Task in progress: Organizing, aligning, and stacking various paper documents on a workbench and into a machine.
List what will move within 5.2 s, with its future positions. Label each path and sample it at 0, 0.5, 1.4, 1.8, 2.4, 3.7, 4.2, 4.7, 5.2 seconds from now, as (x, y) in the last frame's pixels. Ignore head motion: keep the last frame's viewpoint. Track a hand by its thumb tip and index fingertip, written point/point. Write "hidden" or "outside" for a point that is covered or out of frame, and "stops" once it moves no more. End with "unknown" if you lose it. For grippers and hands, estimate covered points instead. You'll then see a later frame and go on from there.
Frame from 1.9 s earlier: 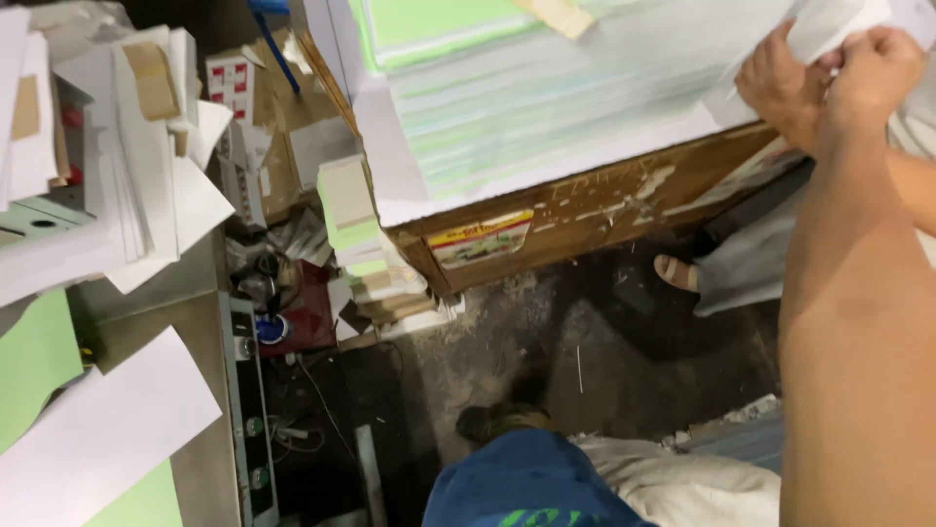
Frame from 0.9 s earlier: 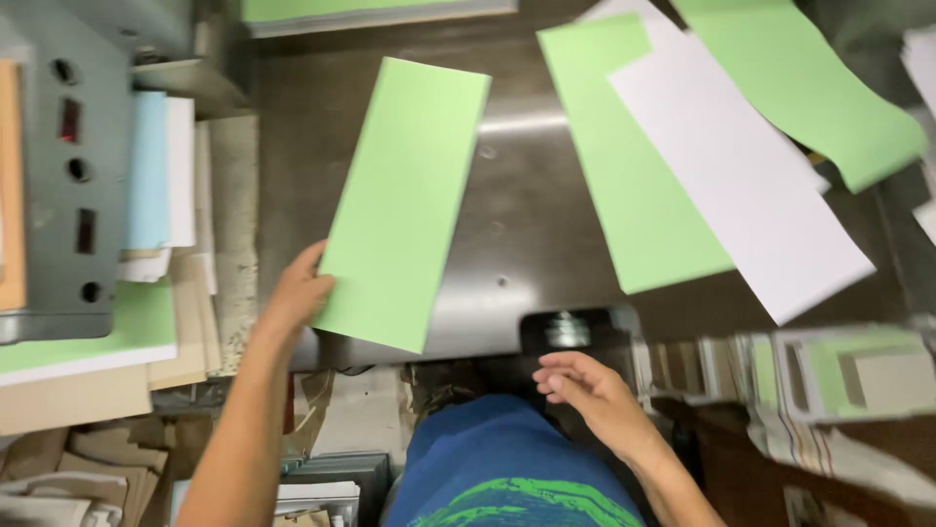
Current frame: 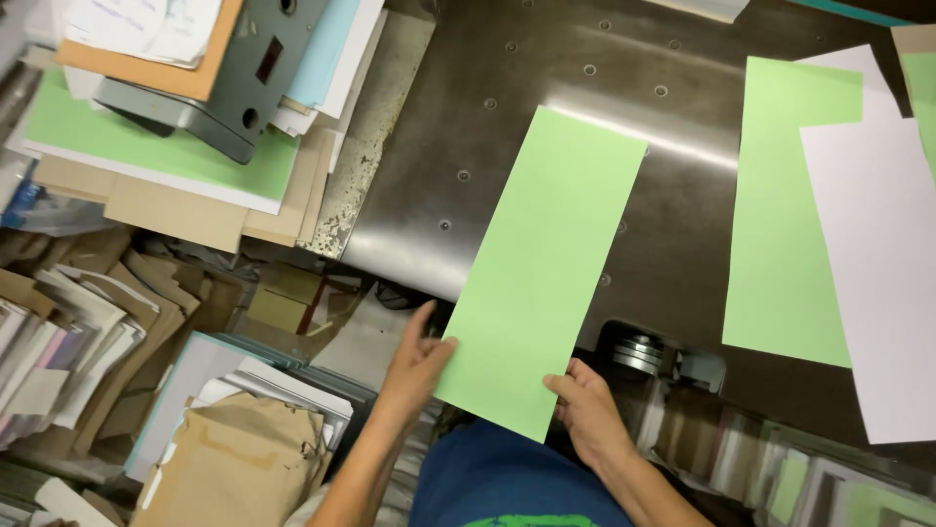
stack of long green-topped paper: (543, 272) (479, 324) (526, 96) outside outside outside outside outside outside
left hand: (457, 349)/(452, 306) (370, 399)/(365, 373) (416, 61)/(433, 53) outside outside (392, 137)/(392, 127) (403, 144)/(392, 133) stops
right hand: (548, 374)/(540, 365) (540, 329)/(517, 323) (626, 165)/(655, 142) (687, 69)/(696, 51) outside (629, 7)/outside outside outside outside

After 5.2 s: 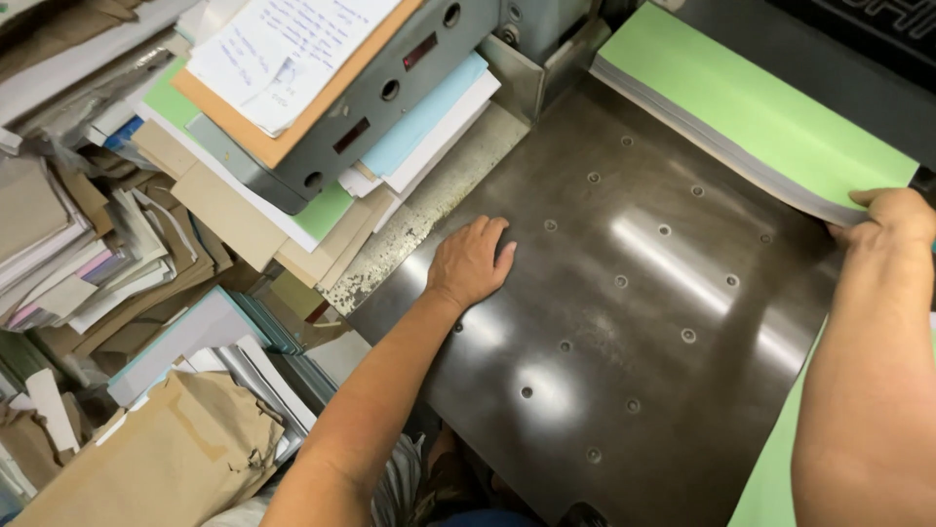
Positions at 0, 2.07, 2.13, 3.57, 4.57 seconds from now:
left hand: (512, 247)/(504, 227) outside outside outside outside
right hand: (861, 197)/(877, 179) outside outside outside outside

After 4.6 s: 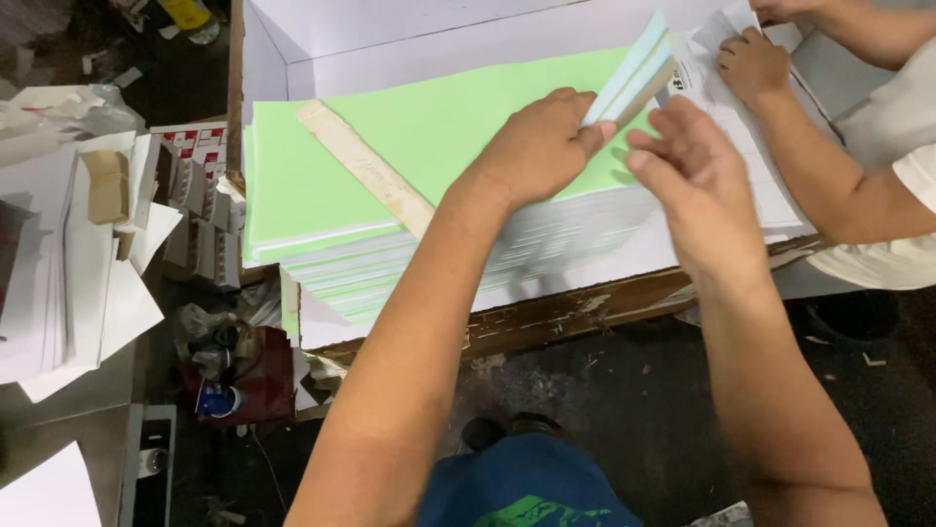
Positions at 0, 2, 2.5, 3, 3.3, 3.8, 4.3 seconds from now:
stack of long green-topped paper with blue edges: (446, 154) hidden hidden outside outside outside outside
left hand: (610, 124)/(599, 121) (529, 371)/(535, 347) (452, 477)/(384, 384) outside outside outside outside

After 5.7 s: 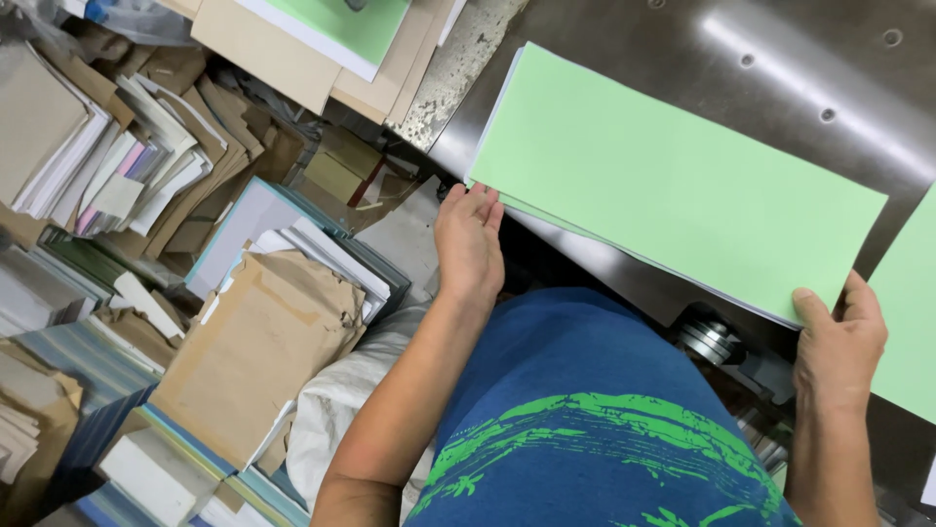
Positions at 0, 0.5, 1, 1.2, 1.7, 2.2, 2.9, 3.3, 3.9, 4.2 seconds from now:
stack of long green-topped paper with blue edges: (677, 180) (682, 180) (690, 164) (696, 160) (698, 144) (697, 147) (722, 181) (691, 167) (754, 157) (758, 143)
left hand: (479, 197)/(463, 183) (497, 153)/(488, 151) (505, 147)/(488, 128) (515, 136)/(496, 119) (546, 112)/(537, 83) (528, 136)/(526, 105) (550, 156)/(546, 120) (554, 122)/(545, 114) (523, 128)/(503, 65) (500, 126)/(497, 96)
right hand: (800, 292)/(825, 265) (800, 290)/(826, 262) (832, 274)/(864, 238) (838, 270)/(870, 235) (858, 260)/(864, 236) (883, 257)/(874, 245) (935, 243)/(906, 244) (844, 203)/(864, 184) outside outside

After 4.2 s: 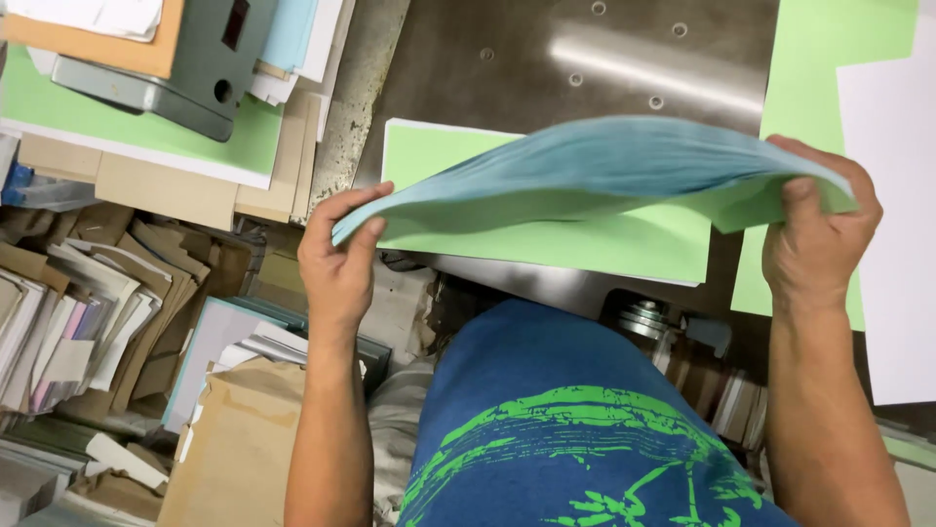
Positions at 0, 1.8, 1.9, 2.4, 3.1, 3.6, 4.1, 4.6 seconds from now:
stack of long green-topped paper with blue edges: (592, 176) (513, 264) (512, 280) (501, 304) (500, 329) (421, 152) (477, 215) (497, 225)
left hand: (382, 217)/(371, 194) (529, 368)/(529, 353) (551, 373)/(549, 355) (555, 403)/(493, 367) (444, 311)/(438, 312) (391, 270)/(397, 232) (421, 313)/(381, 246) (445, 350)/(413, 275)
right hand: (795, 186)/(788, 159) (644, 314)/(623, 291) (636, 319)/(615, 294) (545, 258)/(526, 256) (443, 280)/(446, 247) (531, 201)/(503, 153) (565, 187)/(536, 142) (573, 219)/(537, 171)

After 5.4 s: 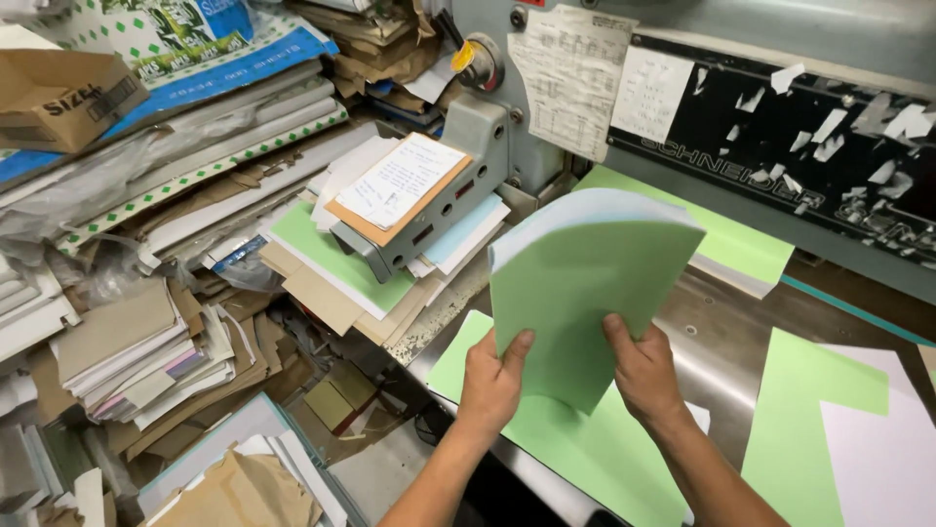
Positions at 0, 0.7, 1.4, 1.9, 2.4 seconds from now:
stack of long green-topped paper with blue edges: (578, 300) (523, 298) (585, 395) (589, 407) (595, 421)
left hand: (529, 325)/(531, 315) (556, 383)/(555, 387) (617, 455)/(607, 447) (515, 386)/(517, 395) (512, 371)/(510, 353)

